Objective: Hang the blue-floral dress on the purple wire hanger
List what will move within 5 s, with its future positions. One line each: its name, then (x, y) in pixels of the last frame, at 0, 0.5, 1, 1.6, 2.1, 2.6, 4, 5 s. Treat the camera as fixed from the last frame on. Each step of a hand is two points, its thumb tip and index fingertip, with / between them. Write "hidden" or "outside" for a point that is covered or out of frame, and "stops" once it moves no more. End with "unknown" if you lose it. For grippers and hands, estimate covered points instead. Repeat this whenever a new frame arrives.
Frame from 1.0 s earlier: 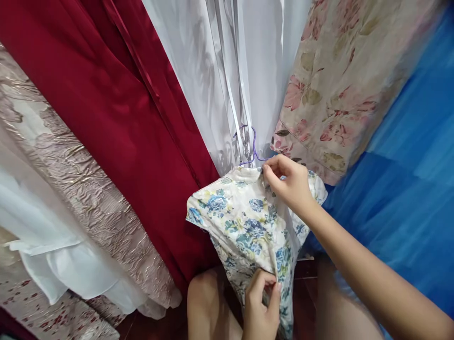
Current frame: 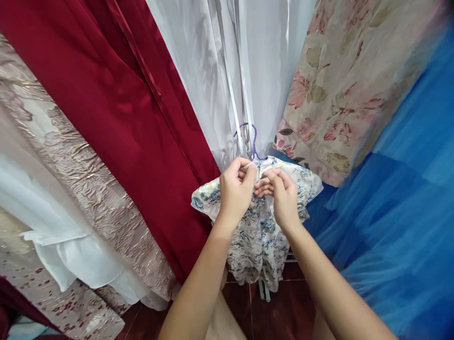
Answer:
blue-floral dress: (257, 225) (260, 232) (271, 223) (303, 244) (290, 257) (245, 240) (285, 224) (245, 242)
purple wire hanger: (255, 156) (255, 156) (255, 156) (255, 156) (255, 156) (255, 156) (266, 148) hidden
left hand: (255, 165)/(255, 171) (236, 160)/(238, 164) (210, 196)/(211, 202) (287, 229)/(289, 231) (247, 248)/(239, 261) (206, 179)/(215, 175) (225, 167)/(229, 164) unknown
right hand: (266, 174)/(264, 179) (255, 185)/(260, 198) (269, 235)/(282, 247) (277, 254)/(279, 261) (309, 218)/(312, 226) (273, 200)/(274, 208) unknown

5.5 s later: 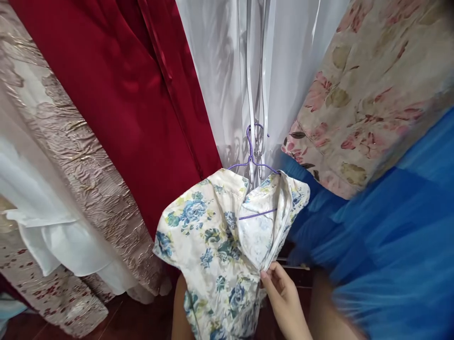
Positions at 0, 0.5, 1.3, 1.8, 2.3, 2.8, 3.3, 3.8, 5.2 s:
blue-floral dress: (227, 250) (232, 239) (245, 233) (247, 240) (261, 207) (275, 273) (300, 263) (278, 241) (262, 230)
purple wire hanger: hidden (249, 168) (249, 168) (249, 168) (249, 168) (249, 168) (249, 168) (231, 169) (249, 166)
right hand: (263, 273)/(264, 279) (266, 284)/(268, 301) (251, 175)/(250, 185) (252, 190)/(254, 200) (250, 228)/(256, 235) (263, 271)/(257, 249) (310, 221)/(314, 223) (263, 188)/(266, 192) (286, 189)/(280, 187)

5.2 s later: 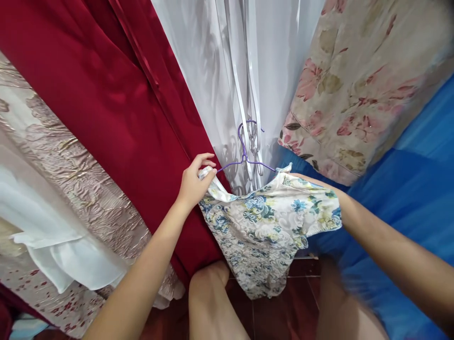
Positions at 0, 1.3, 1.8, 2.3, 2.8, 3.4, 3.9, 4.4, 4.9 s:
blue-floral dress: (266, 227) (248, 256) (252, 241) (254, 232) (253, 234) (259, 223) (269, 235) (269, 203) (285, 214)
purple wire hanger: (245, 165) (273, 172) (268, 166) (262, 159) stops
left hand: (212, 172)/(213, 160) (291, 174)/(305, 192) unknown

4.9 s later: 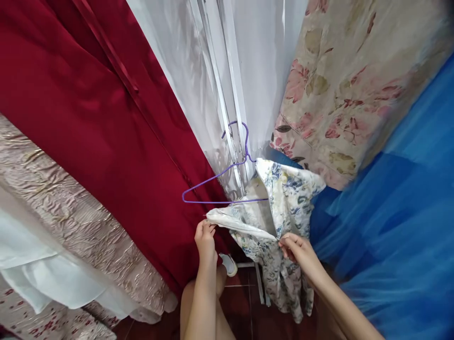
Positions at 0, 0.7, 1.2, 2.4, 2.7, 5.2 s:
blue-floral dress: (277, 222) (268, 244) (255, 305) (245, 247) (259, 249) hidden
purple wire hanger: (245, 172) (242, 182) (248, 175) (248, 177) (250, 169) hidden
left hand: (208, 221)/(210, 221) (239, 244)/(244, 243) (258, 249)/(264, 247) (201, 193)/(200, 192) (211, 197)/(213, 199) unknown
right hand: (281, 239)/(281, 248) (284, 203)/(289, 192) unknown

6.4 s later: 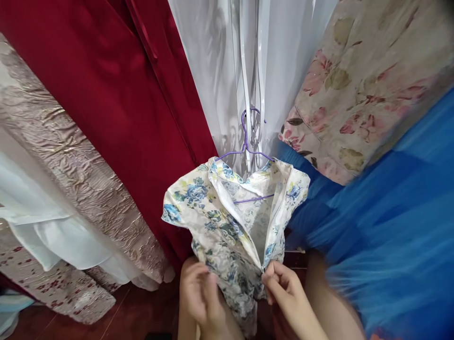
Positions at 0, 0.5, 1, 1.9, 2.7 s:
blue-floral dress: (236, 231) (252, 229) (252, 233) (260, 228) (328, 285)
left hand: (213, 274)/(208, 263) (256, 279)/(257, 289) (235, 213)/(235, 195) (221, 202)/(221, 209) (295, 294)/(294, 281)
right hand: (260, 271)/(268, 288) (259, 214)/(259, 225) (248, 183)/(254, 195) (264, 238)/(272, 246) (321, 224)/(327, 235)

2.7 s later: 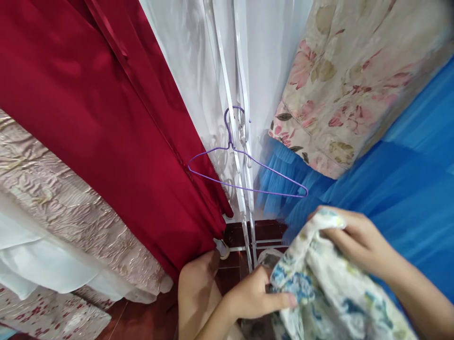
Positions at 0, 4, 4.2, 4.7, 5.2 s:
blue-floral dress: (326, 288) (244, 231) (244, 222) (254, 219) (254, 217)
left hand: (294, 300)/(293, 285) (252, 269)/(254, 255) (240, 270)/(229, 256) (266, 269)/(272, 269) (255, 237)/(257, 230)
right hand: (316, 224)/(322, 235) (260, 253)/(266, 260) (256, 256)/(265, 268) (263, 241)/(271, 259) (254, 168)/(258, 181)

